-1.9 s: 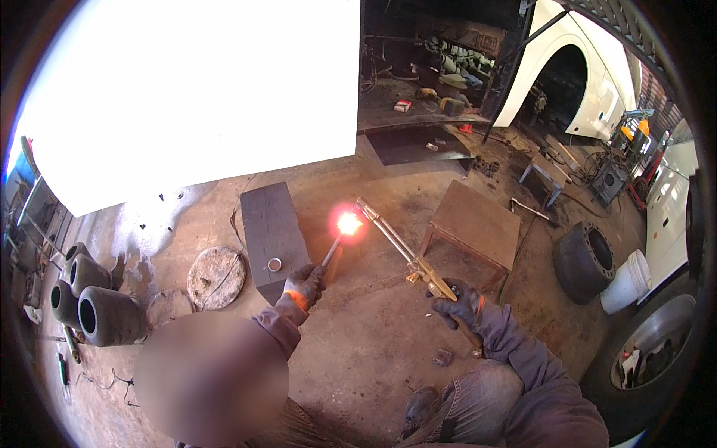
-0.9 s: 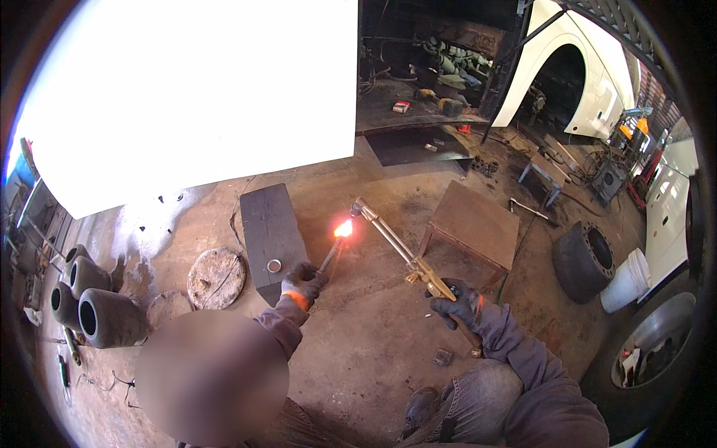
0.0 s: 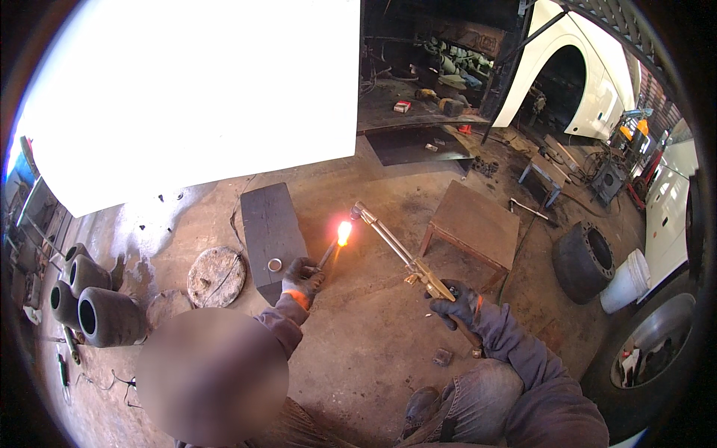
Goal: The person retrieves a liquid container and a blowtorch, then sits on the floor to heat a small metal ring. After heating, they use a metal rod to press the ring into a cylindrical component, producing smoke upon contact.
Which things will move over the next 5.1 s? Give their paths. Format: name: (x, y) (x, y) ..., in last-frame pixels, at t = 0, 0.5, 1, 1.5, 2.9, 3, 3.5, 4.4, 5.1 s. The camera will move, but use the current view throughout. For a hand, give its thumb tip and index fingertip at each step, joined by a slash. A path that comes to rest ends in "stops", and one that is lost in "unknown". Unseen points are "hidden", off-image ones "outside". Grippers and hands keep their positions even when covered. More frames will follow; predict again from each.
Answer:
brass blowtorch: (421, 269) (404, 281) (400, 282) (409, 262) (394, 242) (395, 245) (372, 270) (381, 306) (381, 306)
long metal rod with bolt head: (318, 267) (370, 293) (371, 274) (364, 303) (270, 307) (260, 298) (211, 251) (203, 230) (239, 217)
left hand: (323, 276)/(317, 267) (384, 274)/(385, 289) (393, 284)/(384, 282) (396, 296)/(385, 302) (261, 309)/(280, 305) (250, 307)/(268, 301) (227, 269)/(215, 244) (211, 213)/(214, 223) (244, 209)/(245, 213)
right hand: (433, 306)/(430, 299) (412, 311)/(414, 301) (415, 301)/(412, 300) (421, 279)/(422, 284) (408, 257)/(409, 264) (405, 260)/(408, 267) (370, 290)/(381, 282) (345, 233)/(350, 232) (253, 230)/(250, 226)

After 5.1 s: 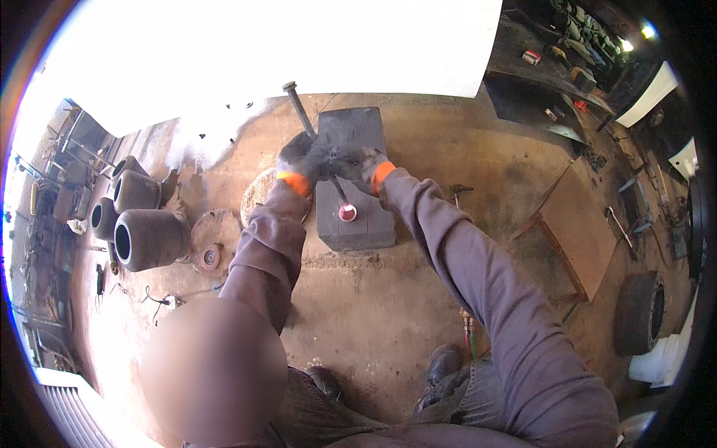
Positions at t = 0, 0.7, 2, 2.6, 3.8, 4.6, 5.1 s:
long metal rod with bolt head: (317, 146) (328, 157) stops
left hand: (325, 138)/(327, 142) (336, 149)/(336, 154) (338, 154)/(337, 160) stops
right hand: (333, 166)/(330, 158) (336, 176)/(334, 166) (336, 179)/(335, 171) (338, 179)/(336, 172) (335, 175)/(337, 164) (336, 179)/(336, 169) (340, 179)/(338, 172)

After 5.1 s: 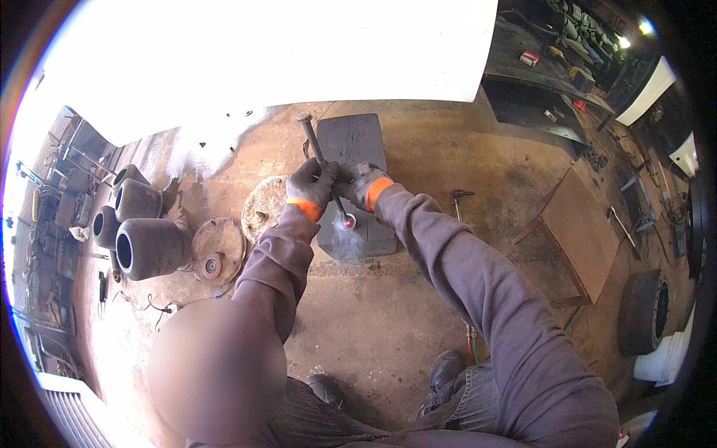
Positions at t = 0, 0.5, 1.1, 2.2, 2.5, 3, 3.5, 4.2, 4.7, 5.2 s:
long metal rod with bolt head: (325, 169) (324, 169) (311, 153) (315, 169) (308, 171) (304, 177) (303, 178) (302, 181) (298, 192) (296, 193)
left hand: (333, 166)/(332, 171) (333, 166)/(333, 171) (321, 149)/(323, 155) (313, 154)/(318, 163) (305, 156)/(311, 166) (297, 161)/(304, 169) (295, 161)/(303, 169) (298, 161)/(299, 172) (291, 173)/(295, 179) (288, 175)/(292, 180)
right hand: (336, 189)/(334, 181) (333, 190)/(333, 181) (323, 180)/(322, 167) (344, 175)/(336, 165) (346, 168)/(343, 156) (347, 169)/(346, 157) (348, 170)/(345, 159) (350, 171)/(343, 161) (349, 174)/(344, 164) (355, 185)/(350, 177)

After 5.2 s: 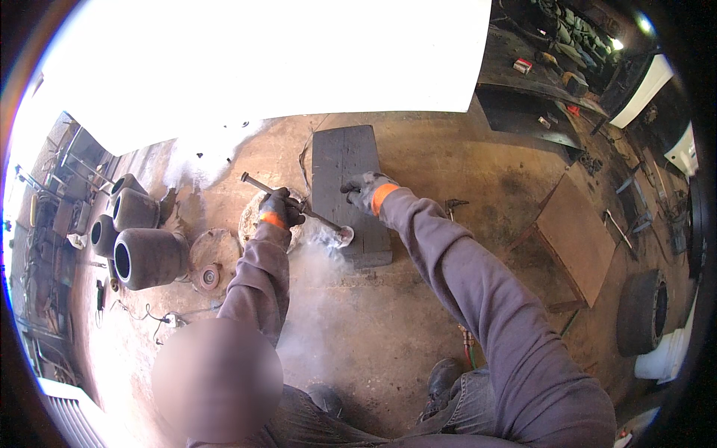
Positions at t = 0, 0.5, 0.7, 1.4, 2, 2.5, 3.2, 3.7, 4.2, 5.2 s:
long metal rod with bolt head: (292, 205) (295, 203) (293, 204) (289, 200) (296, 204) (236, 204) (145, 355) (210, 342) (227, 345) (242, 331)
small round metal cap: (345, 234) (345, 234) (345, 234) (345, 234) (345, 234) (345, 234) (345, 234) (320, 255) (297, 274) (259, 310)
left hand: (284, 188)/(288, 192) (284, 181)/(287, 191) (291, 188)/(284, 192) (300, 206)/(287, 189) (299, 212)/(284, 183) (230, 208)/(227, 195) (140, 353)/(137, 346) (216, 355)/(213, 337) (257, 354)/(237, 333) (272, 339)/(261, 329)
right hand: (350, 197)/(345, 190) (354, 196)/(349, 188) (354, 195)/(349, 188) (365, 196)/(364, 189) (360, 192)/(357, 184) (368, 223)/(361, 209) (361, 250)/(360, 223) (344, 260)/(341, 230) (304, 287)/(298, 262) (265, 316)/(256, 298)

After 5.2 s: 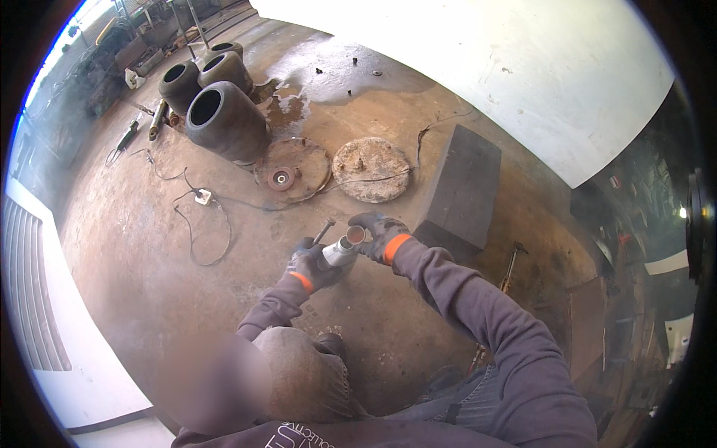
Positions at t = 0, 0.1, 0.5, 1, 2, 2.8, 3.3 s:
long metal rod with bolt head: (310, 245) (311, 246) (314, 243) (317, 239) (317, 230) (247, 257) (124, 286)
small round metal cap: (356, 235) (356, 237) (355, 238) (357, 239) (361, 235) (314, 242) hidden
gray plastic bottle: (337, 256) (338, 257) (339, 256) (343, 253) (345, 248) (273, 255) (271, 191)
left hand: (340, 270)/(330, 255) (340, 270)/(331, 255) (341, 270)/(333, 251) (344, 268)/(337, 246) (343, 264)/(336, 239) (288, 271)/(281, 242) (129, 266)/(133, 264)
right hand: (357, 243)/(354, 223) (359, 243)/(354, 224) (365, 244)/(354, 226) (373, 245)/(354, 227) (364, 237)/(371, 224) (323, 263)/(320, 231) (302, 195)/(331, 172)

